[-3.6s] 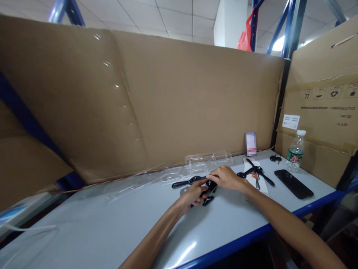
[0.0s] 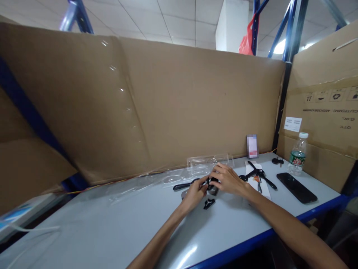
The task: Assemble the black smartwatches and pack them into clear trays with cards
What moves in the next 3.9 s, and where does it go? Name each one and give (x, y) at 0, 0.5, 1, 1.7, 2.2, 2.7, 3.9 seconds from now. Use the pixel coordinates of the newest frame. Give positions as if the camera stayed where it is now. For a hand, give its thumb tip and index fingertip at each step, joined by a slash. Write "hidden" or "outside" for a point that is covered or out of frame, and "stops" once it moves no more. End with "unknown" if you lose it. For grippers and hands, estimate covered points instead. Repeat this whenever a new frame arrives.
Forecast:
black smartwatch: (210, 182) (208, 176) (205, 171) (212, 174) (238, 163) hidden (239, 171)
left hand: (212, 185)/(214, 178) (211, 179)/(209, 171) (207, 174)/(206, 175) (212, 177)/(212, 174) (201, 171)/(202, 172) (191, 178)/(197, 174) (193, 182)/(199, 176)
right hand: (209, 183)/(210, 180) (208, 175)/(210, 173) (207, 170)/(208, 175) (212, 165)/(213, 174) (240, 158)/(241, 165) unknown

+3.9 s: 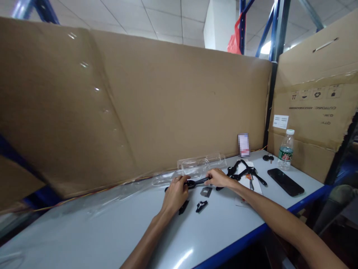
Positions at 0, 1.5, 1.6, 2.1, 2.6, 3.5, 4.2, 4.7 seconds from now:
black smartwatch: (190, 184) (175, 179) (176, 180) (186, 179) (189, 180) (189, 179) (173, 180) (178, 181)
gray square watch cover: (206, 191) (208, 190) (210, 184) (207, 177) (202, 178) (198, 177) (186, 174) (189, 175)
small black watch bracket: (201, 206) (201, 206) (201, 206) (201, 206) (201, 206) (201, 206) (201, 203) (210, 197)
left hand: (184, 184)/(191, 178) (190, 177)/(187, 179) (189, 176)/(187, 179) (195, 175)/(193, 180) (198, 177)/(195, 181) (201, 177)/(198, 185) (191, 175)/(186, 182) (194, 176)/(190, 182)
right hand: (206, 183)/(206, 181) (210, 196)/(211, 188) (210, 196)/(210, 186) (203, 176)/(208, 176) (202, 176)/(205, 177) (202, 176)/(204, 177) (203, 207)/(197, 203) (208, 187)/(207, 192)

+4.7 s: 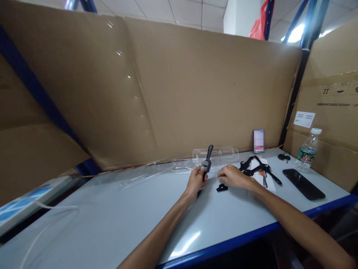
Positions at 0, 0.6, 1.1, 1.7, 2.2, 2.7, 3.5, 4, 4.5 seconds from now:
black smartwatch: (205, 167) (207, 167) (216, 175) (216, 179) (212, 172) (208, 168) (211, 170) (213, 171) (216, 175)
gray square watch cover: (205, 164) (206, 165) (215, 175) hidden hidden hidden hidden hidden hidden
small black watch bracket: (222, 188) (221, 189) (221, 167) (217, 177) (211, 170) (207, 167) (210, 168) (212, 170) (215, 173)
left hand: (209, 166)/(205, 171) (210, 166)/(205, 172) (217, 174)/(212, 179) (220, 176)/(216, 181) (218, 173)/(210, 176) (213, 170)/(205, 174) (214, 170)/(210, 173) (217, 171)/(213, 174) (220, 174)/(216, 177)
right hand: (221, 178)/(220, 183) (225, 193)/(223, 186) (222, 169)/(222, 166) (218, 174)/(218, 174) (221, 165)/(219, 166) (238, 151)/(238, 145) (229, 177)/(222, 177) (223, 167)/(219, 164) (218, 173)/(214, 170)

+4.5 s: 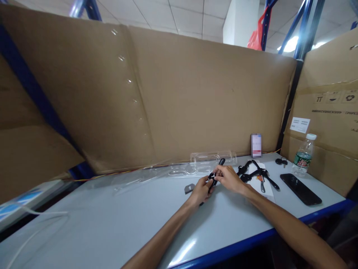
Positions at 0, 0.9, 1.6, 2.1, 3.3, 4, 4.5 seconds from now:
right hand: (216, 177)/(212, 175) (213, 178)/(211, 180) (214, 180)/(213, 179) (213, 179)/(212, 178) (214, 177)/(213, 181) (215, 181)/(213, 183) (214, 181)/(210, 183)

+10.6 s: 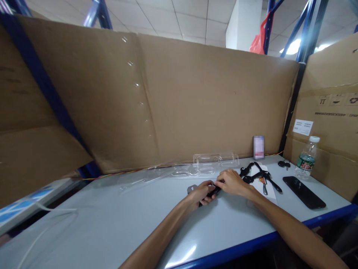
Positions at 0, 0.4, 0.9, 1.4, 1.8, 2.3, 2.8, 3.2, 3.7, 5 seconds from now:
black smartwatch: (215, 189) (216, 188) (215, 188) (215, 189) (215, 189) (216, 189) (216, 190) (216, 185) (214, 172) (216, 173)
left hand: (218, 187)/(216, 186) (219, 187)/(217, 186) (218, 189)/(217, 186) (219, 188)/(218, 187) (218, 189)/(219, 187) (218, 189)/(219, 186) (219, 188)/(219, 187) (221, 185)/(221, 184) (215, 174)/(211, 174) (218, 174)/(218, 181)
right hand: (215, 182)/(218, 187) (216, 180)/(219, 185) (217, 183)/(216, 182) (216, 184)/(219, 187) (216, 183)/(220, 188) (216, 182)/(220, 186) (217, 183)/(220, 184) (218, 180)/(218, 180) (221, 161)/(220, 171) (217, 167)/(219, 177)

